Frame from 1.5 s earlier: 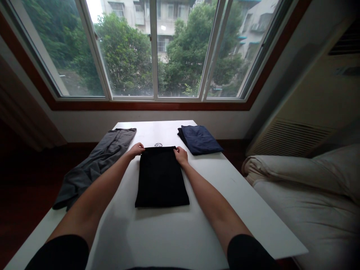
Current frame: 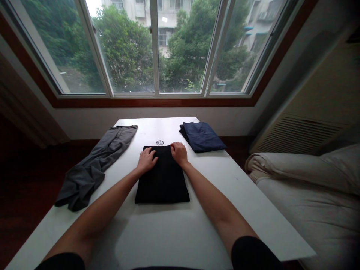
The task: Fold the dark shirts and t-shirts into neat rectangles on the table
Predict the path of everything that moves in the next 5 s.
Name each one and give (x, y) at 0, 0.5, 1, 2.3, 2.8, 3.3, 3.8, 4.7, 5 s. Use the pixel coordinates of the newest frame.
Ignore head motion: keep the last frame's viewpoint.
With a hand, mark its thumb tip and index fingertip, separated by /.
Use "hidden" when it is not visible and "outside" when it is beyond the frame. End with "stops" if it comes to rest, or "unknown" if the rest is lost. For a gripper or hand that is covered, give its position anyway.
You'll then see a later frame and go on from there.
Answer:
folded black shirt: (162, 173) (160, 172) (158, 168) (158, 160) (156, 160) (155, 159) (158, 163) (159, 162) (161, 161)
left hand: (157, 158)/(155, 152) (156, 155)/(151, 148) (152, 154)/(147, 147) (161, 171)/(159, 161) (153, 165)/(151, 157) (148, 164)/(147, 157) (153, 170)/(151, 162) (146, 162)/(143, 156) (156, 169)/(155, 159)
right hand: (171, 147)/(170, 146) (166, 155)/(171, 147) (161, 159)/(161, 151) (166, 152)/(164, 150) (161, 159)/(163, 151) (154, 163)/(156, 154) (166, 154)/(168, 147) stops

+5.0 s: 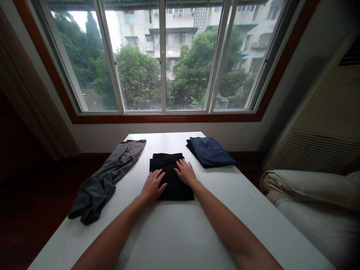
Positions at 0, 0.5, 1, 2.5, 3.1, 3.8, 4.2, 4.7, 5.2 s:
folded black shirt: (170, 176) (169, 176) (168, 177) (171, 193) stops
left hand: (166, 184)/(165, 174) (177, 199)/(178, 185) (176, 199)/(178, 201) (153, 176)/(148, 171) (154, 177)/(152, 178) (154, 176)/(153, 171) (159, 177)/(159, 170) (171, 238)/(180, 211) (160, 232)/(168, 210)
right hand: (175, 170)/(176, 163) (179, 169)/(181, 161) (185, 164)/(183, 160) (171, 174)/(170, 169) (169, 217)/(173, 213) (191, 223)/(183, 219) (192, 222)/(184, 211) (194, 215)/(183, 205) (194, 220)/(180, 205)

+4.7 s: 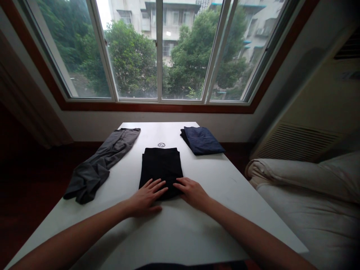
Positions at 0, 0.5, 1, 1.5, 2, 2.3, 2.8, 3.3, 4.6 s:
folded black shirt: (161, 172) (161, 174) (162, 171) (168, 161) (194, 173) (191, 153) (199, 162) (204, 109) (202, 138)
left hand: (161, 210)/(170, 189) (151, 206)/(160, 188) (140, 191)/(149, 185) (145, 151)/(144, 156) (160, 118)/(158, 123) (164, 121)/(162, 125) (170, 133)/(165, 137) (195, 91)/(194, 94) (139, 149)/(138, 143)
right hand: (182, 193)/(174, 185) (182, 197)/(171, 185) (183, 189)/(175, 183) (190, 153)/(188, 152) (231, 116)/(227, 113) (224, 122)/(224, 118) (228, 133)/(227, 132) (227, 94)/(228, 94) (196, 150)/(197, 144)

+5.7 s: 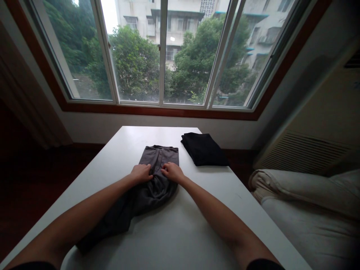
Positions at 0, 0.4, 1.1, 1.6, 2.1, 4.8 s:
gray printed t-shirt: (145, 191) (140, 186) (140, 181) (146, 179) (147, 180) outside
left hand: (153, 176)/(149, 171) (127, 161)/(124, 163) (140, 165)/(138, 164) unknown
right hand: (161, 169)/(164, 170) (174, 168)/(174, 170) (169, 165)/(168, 164) (202, 162)/(204, 165) (181, 153)/(181, 150) outside

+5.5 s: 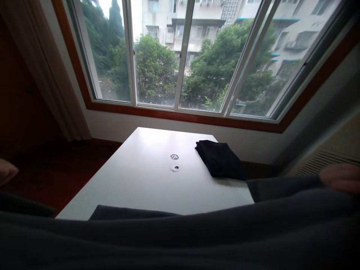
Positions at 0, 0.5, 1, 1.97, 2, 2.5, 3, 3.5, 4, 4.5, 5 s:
gray printed t-shirt: (164, 200) (164, 192) (162, 186) (163, 187) (162, 188) (162, 195) (156, 210) (157, 204) (156, 202) stops

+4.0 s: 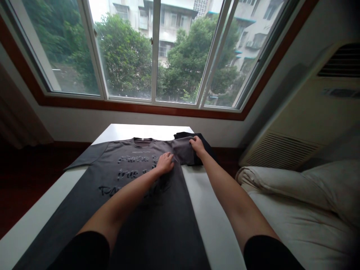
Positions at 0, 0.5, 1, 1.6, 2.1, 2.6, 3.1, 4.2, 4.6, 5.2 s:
gray printed t-shirt: (132, 202) (131, 200) (133, 200) (137, 200) (136, 199) (137, 198) (136, 199) (139, 200) (142, 197) (140, 200)
left hand: (173, 163)/(174, 156) (178, 158)/(175, 152) (182, 159)/(179, 153) (158, 147)/(159, 146) (162, 150)/(162, 148) unknown
right hand: (190, 141)/(191, 141) (190, 146)/(192, 145) (181, 139)/(182, 138) (171, 157)/(169, 158) (171, 166)/(173, 167) (182, 164)/(180, 159) (181, 161)/(178, 161) (183, 170)/(181, 165) (177, 160)/(177, 160) (161, 151)/(166, 146)

